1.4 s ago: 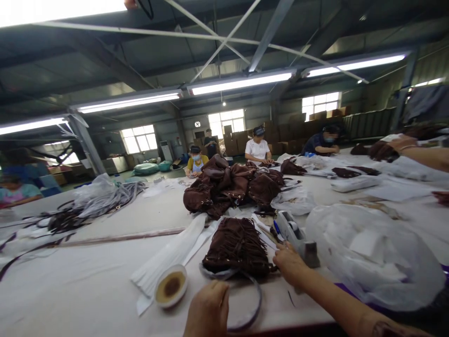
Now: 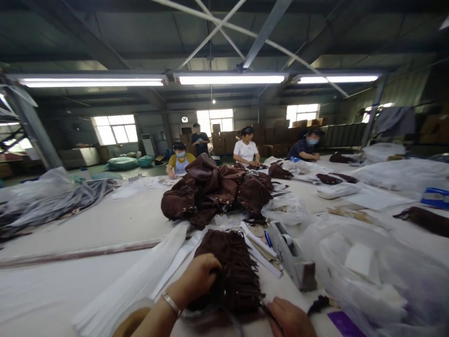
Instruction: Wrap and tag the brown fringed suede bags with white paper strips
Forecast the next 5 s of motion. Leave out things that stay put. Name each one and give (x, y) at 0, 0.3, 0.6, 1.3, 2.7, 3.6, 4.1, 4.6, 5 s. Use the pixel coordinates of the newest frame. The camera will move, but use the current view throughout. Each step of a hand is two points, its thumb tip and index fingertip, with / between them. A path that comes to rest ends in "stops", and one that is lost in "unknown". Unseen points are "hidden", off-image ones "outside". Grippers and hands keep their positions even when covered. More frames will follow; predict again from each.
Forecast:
brown fringed suede bag: (228, 270) (228, 270) (228, 269) (228, 270) (221, 273) (221, 272) (215, 272) (228, 288) (230, 289)
left hand: (212, 277)/(221, 274) (213, 278)/(222, 271) (216, 276)/(219, 283) (195, 258)/(200, 258) (208, 259)/(216, 252) (193, 293)/(203, 293) (230, 300)/(233, 316) (249, 313)/(260, 325) (244, 319)/(261, 330)
right hand: (274, 316)/(270, 319) (273, 318)/(269, 316) (272, 317)/(268, 316) (273, 318)/(270, 317) (228, 265)/(228, 258) (236, 288)/(232, 284) (243, 290)/(234, 292) outside outside

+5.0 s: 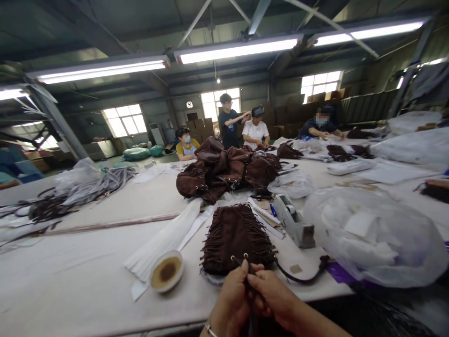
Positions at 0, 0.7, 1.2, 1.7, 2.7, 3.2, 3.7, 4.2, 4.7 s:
white wrapping paper sheet: hidden hidden hidden hidden hidden hidden hidden (355, 315) (274, 299)
left hand: (248, 260)/(261, 267) (242, 257)/(248, 269) unknown
right hand: (244, 272)/(249, 287) (246, 284)/(248, 299) (239, 294)/(247, 309) (243, 254)/(245, 275) (241, 245)/(246, 257) (402, 299)/(391, 302) unknown

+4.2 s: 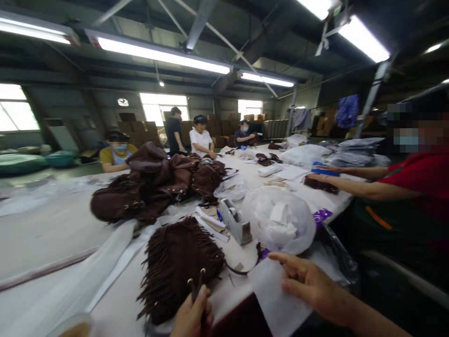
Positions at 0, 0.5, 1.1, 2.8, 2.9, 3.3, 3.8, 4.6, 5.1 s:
brown fringed suede bag: (181, 265) (172, 275) (178, 271) (181, 263) (180, 264) (181, 267) (180, 266) stops
white wrapping paper sheet: (279, 298) (218, 321) (217, 304) (205, 286) (202, 291) (197, 303) (194, 299) (192, 306) (191, 309)
left hand: (205, 284)/(210, 294) (206, 309)/(208, 296) (205, 303)/(204, 299) unknown
right hand: (272, 290)/(259, 262) (222, 260)/(217, 247) (219, 294)/(214, 288) (198, 301)/(197, 298) (203, 299)/(200, 302) (196, 296)/(196, 302) (196, 332)/(184, 313) unknown

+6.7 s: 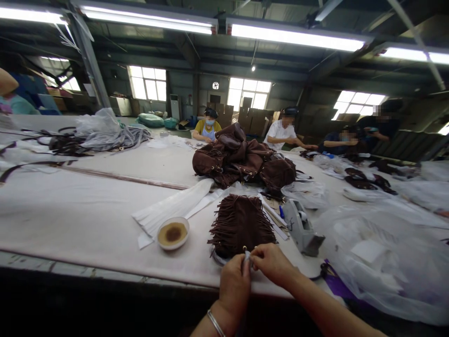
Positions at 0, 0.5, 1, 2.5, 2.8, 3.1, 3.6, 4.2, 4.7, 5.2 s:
brown fringed suede bag: (242, 226) (244, 227) (249, 227) hidden (248, 228) (247, 229) (242, 229) (245, 229) (253, 229) (251, 227)
left hand: (247, 259)/(252, 263) (248, 256)/(250, 257) (251, 267)/(252, 276) unknown
right hand: (256, 260)/(252, 268) (255, 262)/(260, 266) (253, 253)/(258, 264) (323, 240)/(322, 244) (324, 252)/(327, 259) (271, 271)/(273, 282) (250, 275)/(249, 282) (252, 278)/(255, 275) (255, 275)/(259, 284) (278, 281)/(273, 285)

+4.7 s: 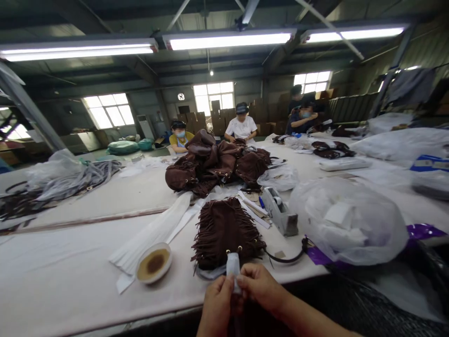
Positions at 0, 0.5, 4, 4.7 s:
brown fringed suede bag: (227, 233) (228, 231) (216, 216) (217, 211)
left hand: (235, 271)/(240, 285) (217, 294)/(222, 276) (155, 316)/(155, 314) (233, 309)/(230, 277)
right hand: (233, 279)/(241, 287) (260, 275)/(257, 281) unknown

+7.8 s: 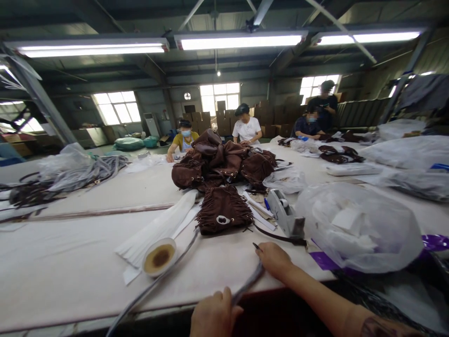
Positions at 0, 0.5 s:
left hand: (227, 307)/(227, 299) (239, 275)/(244, 276)
right hand: (257, 249)/(258, 256) (258, 251)/(252, 248)

